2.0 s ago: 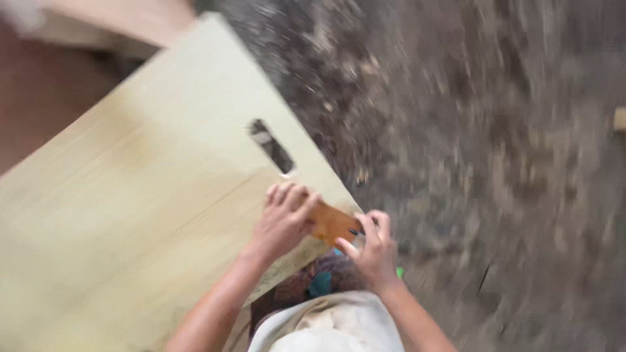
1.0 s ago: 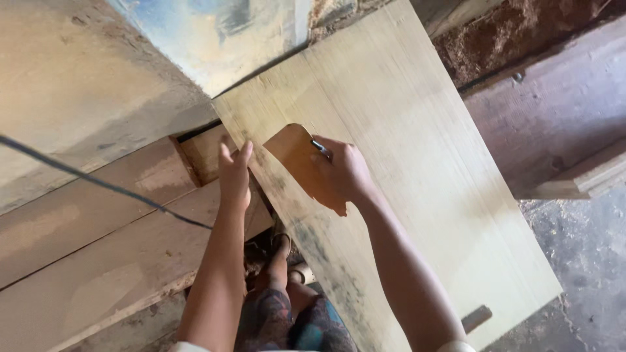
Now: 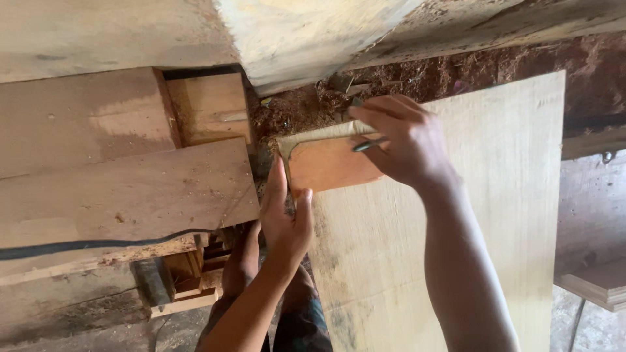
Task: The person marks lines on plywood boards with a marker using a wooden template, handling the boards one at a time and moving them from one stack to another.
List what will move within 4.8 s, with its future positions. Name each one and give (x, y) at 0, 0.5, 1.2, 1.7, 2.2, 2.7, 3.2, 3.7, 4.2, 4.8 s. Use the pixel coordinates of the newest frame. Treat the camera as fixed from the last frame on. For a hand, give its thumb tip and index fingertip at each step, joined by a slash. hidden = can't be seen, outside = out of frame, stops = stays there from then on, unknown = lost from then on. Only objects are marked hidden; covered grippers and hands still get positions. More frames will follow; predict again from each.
pale plywood board with handle slot: (430, 249) (441, 239) stops
orange-brown wooden template: (342, 162) (339, 150) (340, 150) (340, 150) (341, 151) (341, 151) (343, 152) (342, 151) (344, 153) (341, 156)
marker pen with black cap: (370, 145) (394, 143) (399, 144) (398, 145) (405, 143) (404, 142) (403, 144) (402, 141) (404, 143) (333, 119)
left hand: (305, 189)/(275, 156) (294, 185)/(276, 160) (290, 189)/(278, 164) (290, 188)/(278, 164) (291, 189)/(280, 165) (288, 189)/(276, 167) (290, 190)/(284, 171) (288, 191)/(282, 170) (304, 163)/(303, 173) (302, 161)/(305, 166)
right hand: (350, 134)/(355, 112) (369, 127)/(376, 104) (384, 120)/(379, 105) (383, 120)/(379, 107) (389, 118)/(386, 106) (387, 119)/(385, 108) (387, 119)/(384, 108) (386, 119)/(384, 108) (388, 120)/(386, 109) (302, 134)/(297, 133)

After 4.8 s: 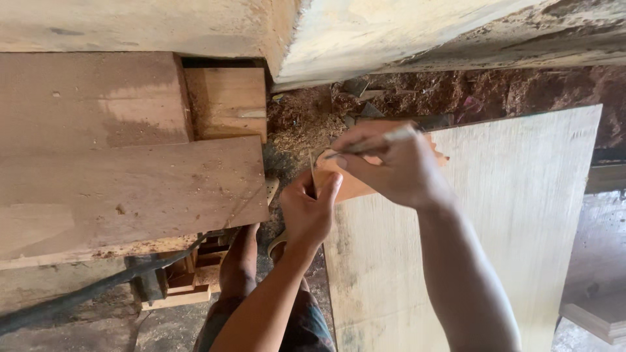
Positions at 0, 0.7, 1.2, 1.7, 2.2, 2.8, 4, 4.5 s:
orange-brown wooden template: (372, 172) (379, 168) (379, 169) (372, 171) (368, 229) (581, 214) (579, 128) (571, 127)
marker pen with black cap: (383, 140) (338, 128) (328, 127) (439, 99) (478, 242) (557, 226) (604, 144) (595, 148)
left hand: (335, 176)/(335, 181) (337, 176)/(336, 189) (336, 177)/(337, 187) (336, 182)/(336, 187) (331, 244)/(328, 237) (563, 199)/(563, 159) (528, 138)/(545, 108) (519, 138)/(533, 109)
right hand: (347, 151)/(341, 150) (322, 152)/(319, 161) (319, 156)/(317, 160) (382, 127)/(375, 134) (461, 261)/(462, 229) (511, 256)/(588, 216) (593, 145)/(608, 133) (589, 151)/(607, 132)

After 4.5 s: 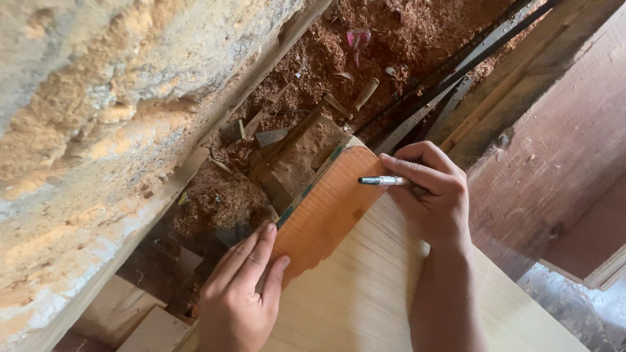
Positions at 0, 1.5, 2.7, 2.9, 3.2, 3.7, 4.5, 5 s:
pale plywood board with handle slot: (372, 298) (372, 298) (372, 298) (372, 298) (372, 298) (372, 298) (377, 346) outside
orange-brown wooden template: (325, 208) (324, 211) (352, 199) (351, 199) (352, 201) (352, 196) (240, 348) outside
marker pen with black cap: (387, 181) (402, 186) (427, 121) (415, 118) (407, 123) (543, 178) outside outside
left hand: (283, 257)/(269, 221) (272, 254)/(266, 222) (351, 177)/(322, 172) (351, 176)/(323, 175) (352, 177)/(325, 177) (350, 173)/(322, 165) (255, 320)/(204, 322) outside
right hand: (387, 181)/(385, 155) (388, 177)/(389, 163) (368, 123)/(369, 128) (358, 126)/(362, 134) (353, 130)/(356, 143) (464, 170)/(462, 193) outside outside

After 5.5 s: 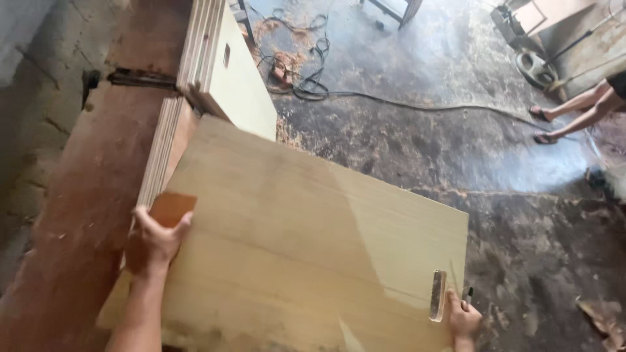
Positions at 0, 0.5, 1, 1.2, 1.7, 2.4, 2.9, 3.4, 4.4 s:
pale plywood board with handle slot: (298, 249) (338, 104) (330, 36) (318, 12) outside outside outside outside outside
orange-brown wooden template: (166, 223) (252, 45) outside outside outside (295, 16) (313, 41) (307, 91) (366, 127)
marker pen with black cap: (468, 300) (453, 139) (443, 34) (424, 3) outside outside outside (236, 22) (256, 54)
pale plywood board with handle slot: (242, 86) (242, 86) (242, 86) (242, 86) (242, 86) (242, 86) (242, 86) (242, 86) (261, 87)
left hand: (188, 215)/(145, 212) (275, 45)/(243, 37) outside outside outside (282, 3)/(277, 23) (301, 34)/(300, 51) (290, 90)/(290, 99) (357, 142)/(354, 134)
right hand: (447, 281)/(448, 297) (464, 142)/(463, 162) (431, 32)/(431, 45) (411, 2)/(412, 14) outside outside outside (240, 18)/(235, 23) (264, 52)/(253, 49)

